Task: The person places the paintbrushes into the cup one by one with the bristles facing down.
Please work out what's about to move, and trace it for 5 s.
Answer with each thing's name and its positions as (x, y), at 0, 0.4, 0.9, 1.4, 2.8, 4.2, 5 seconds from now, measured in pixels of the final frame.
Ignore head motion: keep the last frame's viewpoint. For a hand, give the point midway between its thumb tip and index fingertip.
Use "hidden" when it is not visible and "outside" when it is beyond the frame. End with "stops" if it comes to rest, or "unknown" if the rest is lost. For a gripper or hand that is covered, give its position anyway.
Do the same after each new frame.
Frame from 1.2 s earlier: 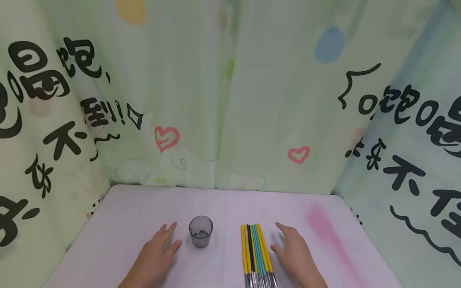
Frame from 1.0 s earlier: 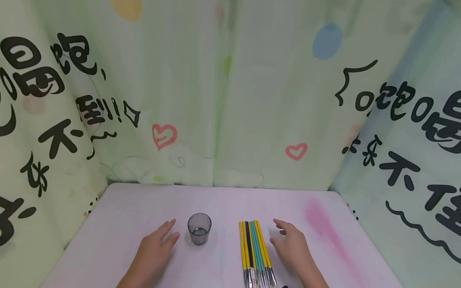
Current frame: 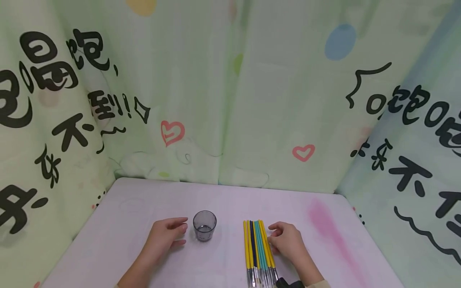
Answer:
yellow paintbrush: (271, 256) (271, 256) (271, 256) (272, 255) (262, 232) (219, 194) (202, 202)
left hand: (194, 220) (197, 216) (200, 216) stops
right hand: (274, 231) (273, 234) (272, 235) (272, 235) (265, 210) (229, 179) (209, 189)

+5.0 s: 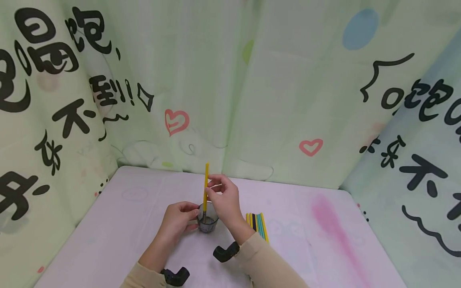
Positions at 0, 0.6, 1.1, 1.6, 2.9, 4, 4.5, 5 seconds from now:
right hand: (213, 182) (209, 185) (211, 186) (223, 189) (258, 205) (281, 216) (275, 228) (273, 228)

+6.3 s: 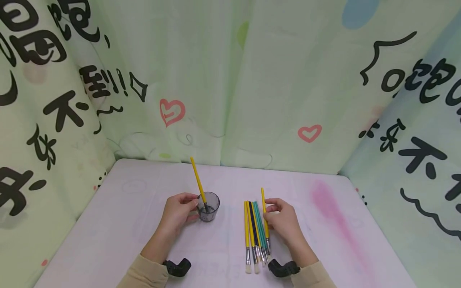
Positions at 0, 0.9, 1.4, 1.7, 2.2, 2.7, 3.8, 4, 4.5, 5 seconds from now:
yellow paintbrush: (266, 223) (244, 205) (227, 193) (217, 178) (214, 178) (211, 184) (201, 185) stops
right hand: (269, 206) (252, 187) (236, 176) (228, 165) (223, 164) (219, 170) (220, 186) (228, 189) (247, 200) (270, 208)

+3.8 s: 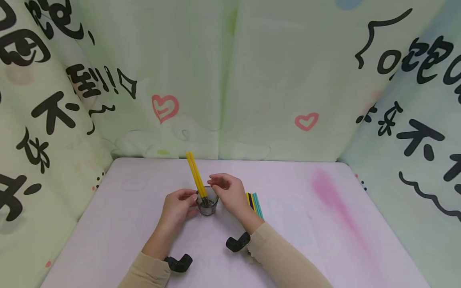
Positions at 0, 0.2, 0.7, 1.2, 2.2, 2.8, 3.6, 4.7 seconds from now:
thin teal paintbrush: (259, 210) (259, 210) (259, 210) (259, 210) (259, 210) (259, 210) (266, 224) (260, 205)
right hand: (218, 180) (225, 182) (245, 192) (268, 199) (270, 213) (271, 214) (270, 213) (266, 196)

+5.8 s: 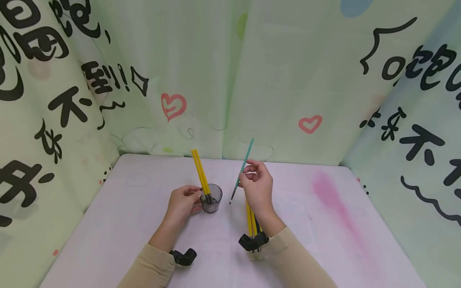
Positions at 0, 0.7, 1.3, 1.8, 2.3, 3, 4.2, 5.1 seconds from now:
thin teal paintbrush: (242, 171) (226, 169) (218, 176) (207, 178) stops
right hand: (248, 167) (232, 165) (225, 171) (222, 176) (227, 178) (240, 185) (264, 195) (266, 201)

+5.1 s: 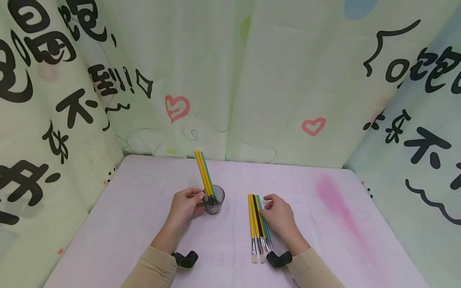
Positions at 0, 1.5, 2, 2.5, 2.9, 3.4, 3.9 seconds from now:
thin teal paintbrush: (264, 226) (264, 226) (264, 224) (260, 219) (255, 215) (244, 207) (236, 195)
right hand: (268, 203) (267, 203) (267, 204) (263, 198) (258, 193) (249, 183) (245, 172)

